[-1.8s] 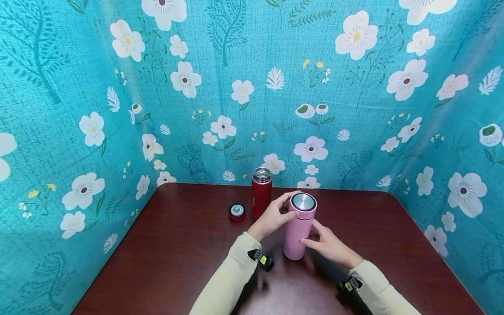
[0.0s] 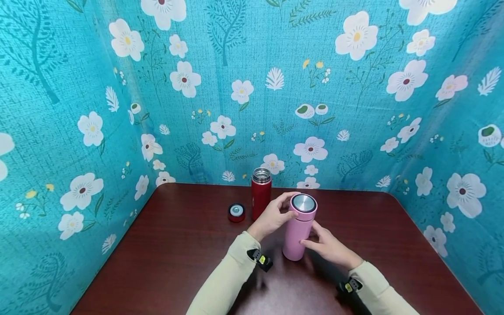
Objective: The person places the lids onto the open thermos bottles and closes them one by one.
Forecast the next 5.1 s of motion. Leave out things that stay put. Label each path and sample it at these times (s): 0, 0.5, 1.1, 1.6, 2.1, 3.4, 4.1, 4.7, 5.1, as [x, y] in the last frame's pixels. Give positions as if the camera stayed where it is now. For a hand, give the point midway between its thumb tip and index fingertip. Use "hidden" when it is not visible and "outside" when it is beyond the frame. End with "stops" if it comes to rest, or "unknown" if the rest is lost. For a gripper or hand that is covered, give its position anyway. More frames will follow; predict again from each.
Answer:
pink thermos bottle: [296, 235] [297, 235] [297, 235] [296, 235] [296, 235] [304, 230] [325, 219] [336, 211] [339, 208]
pink thermos lid with steel top: [303, 206] [303, 206] [303, 205] [303, 205] [303, 205] [311, 201] [335, 190] [346, 183] [350, 181]
left hand: [305, 203] [305, 205] [306, 204] [306, 204] [305, 203] [298, 205] [274, 218] [258, 228] [249, 230]
right hand: [304, 228] [304, 228] [304, 229] [304, 228] [304, 228] [309, 225] [332, 217] [344, 209] [348, 207]

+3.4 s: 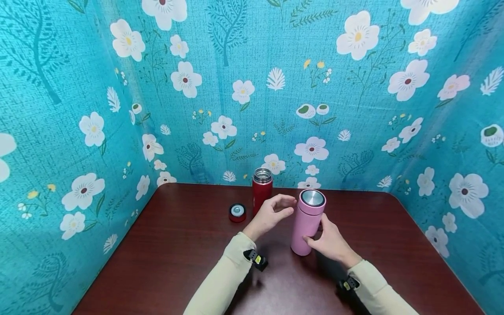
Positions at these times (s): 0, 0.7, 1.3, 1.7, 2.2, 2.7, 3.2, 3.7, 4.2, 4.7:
pink thermos bottle: [305, 230] [327, 219] [337, 211] [340, 209] stops
pink thermos lid with steel top: [312, 201] [336, 191] [347, 183] [351, 181] stops
left hand: [299, 205] [275, 219] [259, 228] [250, 231] [246, 235] [241, 230] [241, 216] [244, 210] stops
right hand: [310, 225] [333, 217] [345, 209] [350, 207] [349, 208] [332, 244] [296, 226] [279, 205] [269, 194] [265, 189]

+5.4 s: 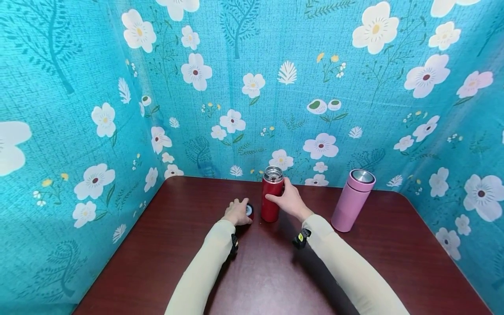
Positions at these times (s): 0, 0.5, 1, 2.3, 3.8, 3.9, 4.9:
red thermos bottle: [272, 194] [278, 202] [290, 212] [298, 218] stops
red thermos lid with steel top: [248, 210] [251, 214] [252, 214] [261, 206] [270, 190] [271, 189] [295, 189]
left hand: [254, 211] [257, 216] [259, 215] [269, 207] [278, 189] [278, 187] [302, 186]
right hand: [276, 188] [283, 194] [294, 205] [304, 213] [305, 217] stops

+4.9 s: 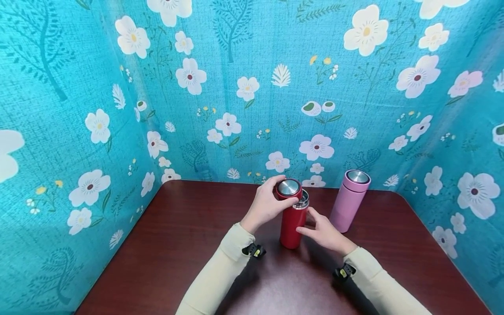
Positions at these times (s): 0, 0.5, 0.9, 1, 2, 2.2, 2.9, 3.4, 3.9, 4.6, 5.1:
red thermos lid with steel top: [288, 190] [294, 190] [297, 190] stops
left hand: [296, 187] [302, 188] [305, 189] [306, 189] [306, 192] [306, 192] [306, 192] [302, 190] stops

